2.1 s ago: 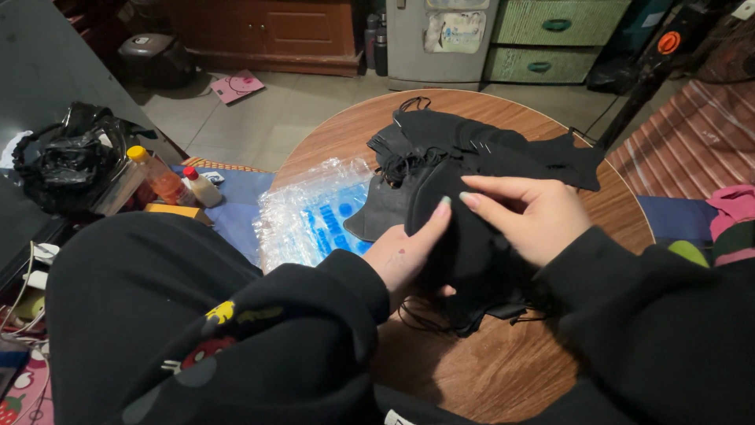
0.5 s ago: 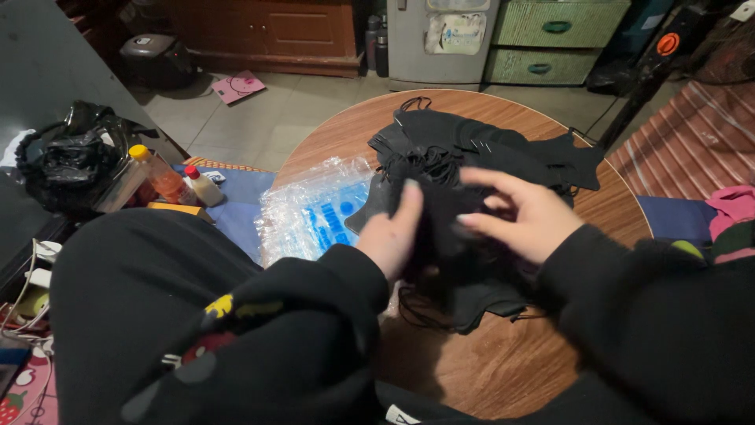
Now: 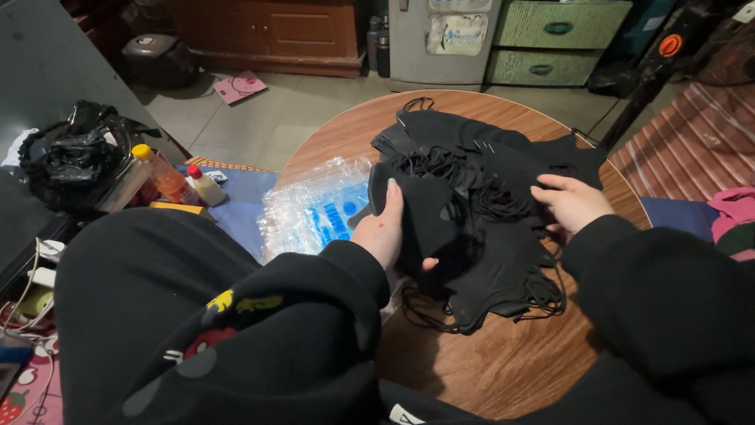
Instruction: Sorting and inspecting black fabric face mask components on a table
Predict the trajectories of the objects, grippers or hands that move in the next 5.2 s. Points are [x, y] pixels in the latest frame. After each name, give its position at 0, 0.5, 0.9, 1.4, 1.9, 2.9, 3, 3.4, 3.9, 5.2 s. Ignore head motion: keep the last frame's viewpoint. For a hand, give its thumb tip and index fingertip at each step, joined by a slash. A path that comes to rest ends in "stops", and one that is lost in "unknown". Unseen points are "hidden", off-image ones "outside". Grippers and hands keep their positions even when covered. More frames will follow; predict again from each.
stack of black face masks: [422, 220] [420, 219] [421, 220] [365, 198] [394, 206] [459, 235] stops
black fabric face mask: [510, 175] [519, 167] [510, 183] [479, 226] [478, 233] [465, 229] [465, 230] hidden hidden hidden
left hand: [409, 169]/[402, 229] [394, 176]/[430, 225] [393, 181]/[414, 228] [326, 167]/[372, 205] [374, 165]/[395, 214] [471, 193]/[462, 227] [481, 195]/[472, 227] [498, 211]/[486, 234] [472, 229]/[462, 246] [459, 245]/[457, 240]
right hand: [528, 189]/[541, 179] [553, 165]/[557, 155] [537, 175]/[541, 171] [513, 214]/[515, 210] [486, 219]/[511, 196] [458, 194]/[459, 175] [456, 195]/[455, 175] [458, 197]/[456, 179] [439, 214]/[427, 191] [441, 212]/[442, 178]

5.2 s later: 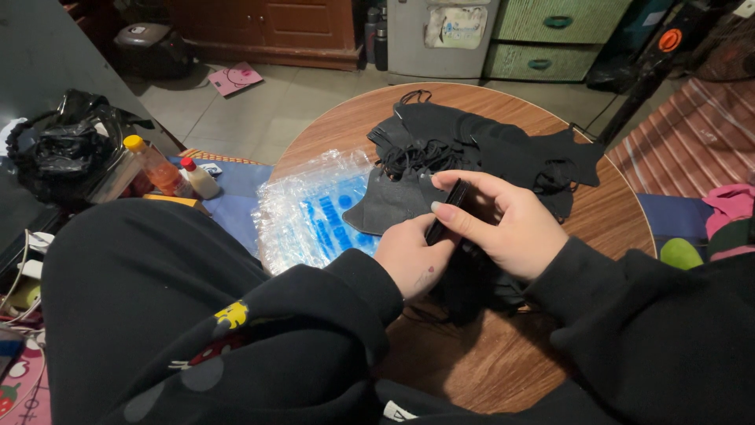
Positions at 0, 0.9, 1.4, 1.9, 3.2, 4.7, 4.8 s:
stack of black face masks: [455, 234] [457, 231] [457, 233] [457, 233] [456, 233] [398, 185] [406, 187]
left hand: [453, 242]/[452, 236] [454, 239]/[456, 236] [452, 236]/[453, 243] [450, 239]/[452, 239] [449, 238]/[452, 236] [386, 162]/[398, 194] [399, 167]/[406, 191]
right hand: [435, 208]/[437, 173] [435, 212]/[437, 175] [436, 210]/[438, 174] [434, 213]/[437, 175] [435, 214]/[439, 177] [501, 161]/[520, 158] [521, 145]/[519, 152]

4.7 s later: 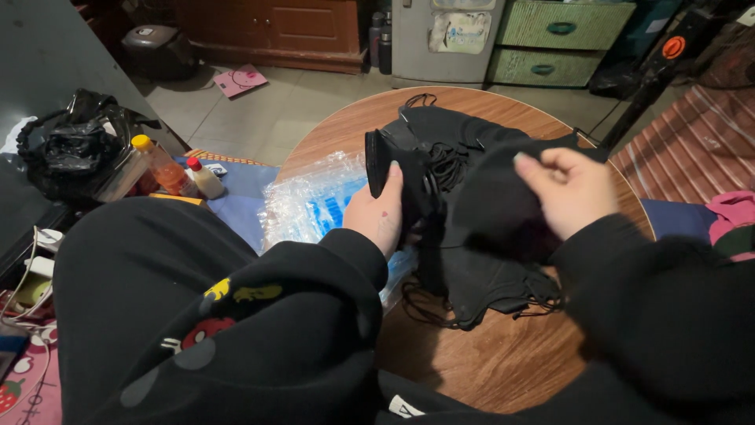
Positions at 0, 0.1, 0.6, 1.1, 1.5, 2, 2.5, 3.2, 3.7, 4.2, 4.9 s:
stack of black face masks: [403, 187] [411, 189] [461, 230] [467, 239] [467, 240] [463, 228] [463, 230] [463, 229] [462, 231] [392, 178] [398, 179]
black fabric face mask: [505, 198] [502, 189] [475, 220] [471, 233] hidden hidden hidden hidden hidden hidden hidden
left hand: [392, 163]/[403, 195] [405, 168]/[411, 193] [480, 186]/[471, 220] [497, 212]/[487, 234] [484, 222]/[479, 242] [464, 232]/[455, 236] [462, 230]/[455, 237] [460, 231]/[456, 235] [459, 232]/[454, 237] [396, 153]/[395, 182] [401, 160]/[401, 186]
right hand: [506, 164]/[525, 161] [526, 148]/[523, 155] [471, 182]/[476, 160] [469, 187]/[467, 171] [469, 187]/[469, 171] [444, 203]/[451, 172] [445, 203]/[451, 169] [445, 202]/[450, 170] [445, 204]/[451, 170] [477, 253]/[496, 221] [479, 287]/[510, 258]

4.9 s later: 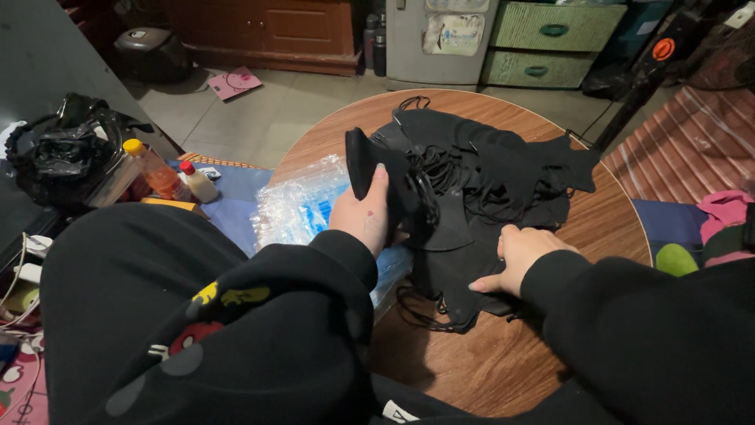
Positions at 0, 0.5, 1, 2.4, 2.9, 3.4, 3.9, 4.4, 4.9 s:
stack of black face masks: [392, 183] [393, 186] [395, 189] [456, 228] [458, 234] [458, 248] [439, 220] [420, 208] [415, 210]
black fabric face mask: [474, 267] [497, 240] [499, 230] [461, 219] [461, 227] hidden hidden hidden hidden
black fabric face mask: hidden hidden hidden hidden hidden hidden hidden [498, 232] [536, 161]
left hand: [394, 164]/[395, 189] [390, 172]/[393, 198] [389, 172]/[402, 198] [491, 197]/[476, 223] [482, 215]/[469, 235] [462, 232]/[449, 237] [458, 183]/[442, 217] [419, 163]/[407, 199] [399, 167]/[423, 203]
right hand: [474, 289]/[505, 261] [513, 229]/[529, 220] [535, 198]/[551, 208] [471, 184]/[468, 160] [468, 188]/[462, 171] [439, 213]/[430, 188] [475, 218]/[473, 184] [525, 240]/[544, 225] [569, 123]/[570, 141]

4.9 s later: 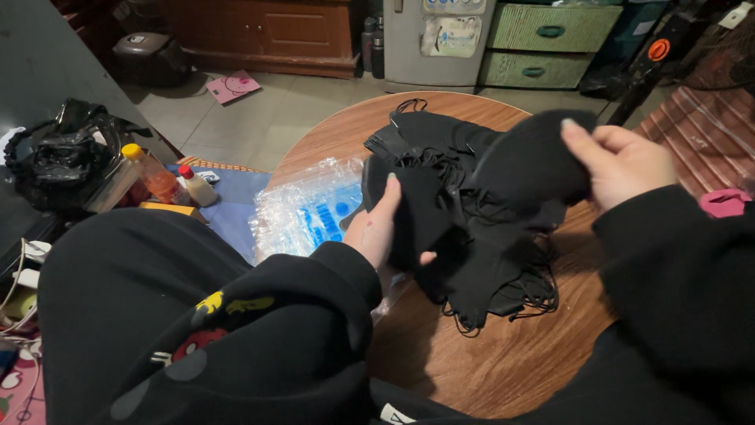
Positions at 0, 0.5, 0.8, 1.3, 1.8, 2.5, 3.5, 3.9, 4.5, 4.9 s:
stack of black face masks: [413, 213] [454, 235] [463, 240] [466, 249] [467, 248] [459, 241] [491, 202] [484, 208] [475, 223] [441, 242]
black fabric face mask: [533, 163] [470, 227] [469, 236] hidden hidden hidden hidden hidden hidden hidden
dark grey-black face mask: [380, 215] [380, 215] [380, 215] [380, 215] [380, 215] [380, 215] [380, 215] [380, 215] [383, 191] [392, 182]
clear plastic bag with blue print: hidden hidden hidden hidden hidden hidden [344, 222] [346, 223] [378, 232] [377, 234]
left hand: [397, 170]/[422, 205] [456, 175]/[481, 213] [489, 205]/[486, 230] [491, 226]/[482, 246] [484, 236]/[476, 261] [471, 212]/[452, 248] [396, 221]/[359, 217] [378, 254]/[355, 239] [342, 217]/[351, 200] [375, 212]/[375, 210]
right hand: [565, 125]/[566, 143] [473, 180]/[472, 156] [472, 188]/[464, 168] [468, 195]/[466, 184] [453, 205]/[446, 163] [452, 250]/[447, 204] [501, 185]/[500, 187] [493, 191]/[494, 192] [487, 200]/[485, 208] [451, 220]/[438, 232]

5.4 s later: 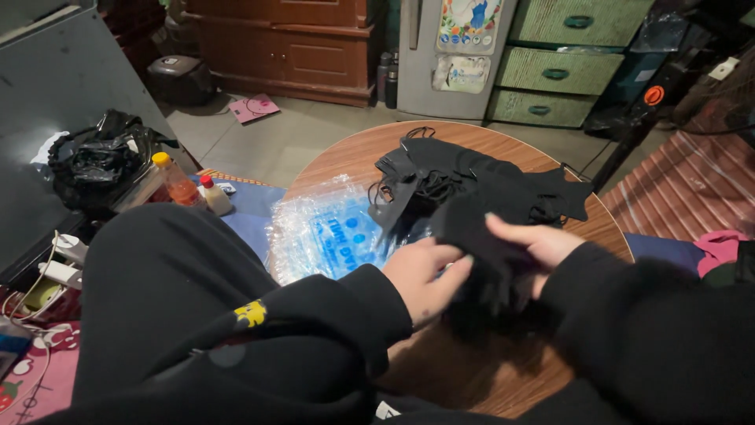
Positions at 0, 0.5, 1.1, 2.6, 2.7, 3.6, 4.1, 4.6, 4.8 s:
stack of black face masks: [481, 248] [523, 233] [555, 201] [472, 274] [474, 265] [488, 262] [485, 265] [479, 256] [469, 246]
dark grey-black face mask: [403, 203] [414, 174] [414, 174] [414, 174] [414, 174] [414, 174] [414, 174] [414, 174] hidden
clear plastic bag with blue print: [407, 242] [465, 252] [480, 209] [427, 182] [429, 184] [461, 218] [499, 242] [496, 250] [477, 237]
left hand: [473, 261]/[458, 277] [441, 247]/[442, 305] [411, 200]/[442, 220] [440, 225]/[455, 195] [453, 237]/[469, 207] [504, 270]/[516, 237] [494, 248]/[491, 225] [460, 227]/[436, 257] [441, 209]/[431, 231]
right hand: [485, 224]/[471, 244] [530, 208]/[526, 223] [559, 178]/[543, 179] [468, 248]/[458, 235] [471, 230]/[471, 222] [452, 231]/[460, 227] [466, 246]/[468, 231] [467, 246]/[474, 237] [473, 221]/[457, 216]

